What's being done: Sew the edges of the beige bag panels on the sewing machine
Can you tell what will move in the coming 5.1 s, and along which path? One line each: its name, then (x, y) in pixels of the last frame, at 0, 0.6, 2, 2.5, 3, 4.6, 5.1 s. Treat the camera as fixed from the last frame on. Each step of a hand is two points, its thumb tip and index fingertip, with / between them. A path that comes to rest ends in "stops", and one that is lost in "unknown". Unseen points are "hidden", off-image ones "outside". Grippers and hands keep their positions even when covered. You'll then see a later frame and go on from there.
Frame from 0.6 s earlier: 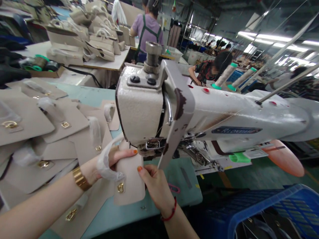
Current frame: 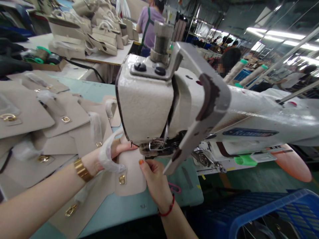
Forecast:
beige bag panel with wrapped handle: (129, 166) (129, 166) (139, 167) (139, 167) (139, 167) (124, 162) (127, 162)
left hand: (139, 145)/(132, 149) (138, 146)/(139, 143) unknown
right hand: (141, 160)/(138, 175) (141, 162)/(139, 175) (154, 158)/(155, 166) (155, 157)/(157, 166) (156, 158)/(158, 166) (144, 162)/(141, 175) (143, 169)/(139, 185)

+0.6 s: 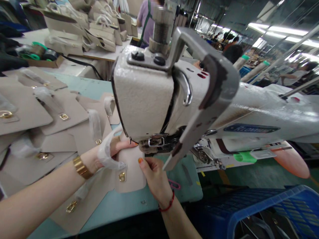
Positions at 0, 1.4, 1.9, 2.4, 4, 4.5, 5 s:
beige bag panel with wrapped handle: (129, 163) (139, 164) (139, 164) (139, 164) (124, 159) stops
right hand: (140, 159)/(139, 172) (154, 155)/(155, 164) (155, 154)/(157, 163) (156, 155)/(158, 163) (144, 159)/(141, 172) (143, 166)/(139, 182) (141, 170)/(138, 181)

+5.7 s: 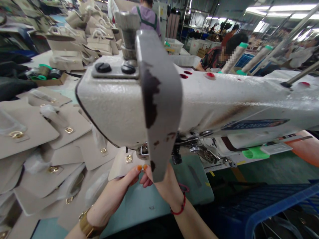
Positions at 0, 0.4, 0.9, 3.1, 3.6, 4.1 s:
beige bag panel with wrapped handle: (126, 159) (122, 156) (119, 155) (117, 157) (108, 150) (107, 154)
left hand: (141, 166)/(145, 174) (141, 160)/(143, 167) (140, 156)/(139, 162) unknown
right hand: (143, 164)/(142, 179) (143, 160)/(142, 176) (144, 166)/(141, 175) (139, 158)/(135, 171) (138, 156)/(131, 160) (140, 159)/(138, 172)

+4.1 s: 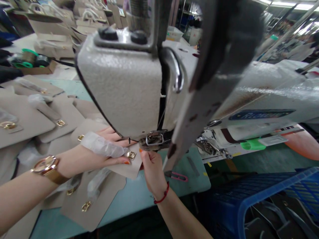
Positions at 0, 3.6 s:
beige bag panel with wrapped handle: (107, 146) (101, 155)
left hand: (130, 159)/(134, 144) (140, 146)/(135, 161)
right hand: (141, 151)/(139, 164) (146, 155)/(137, 167)

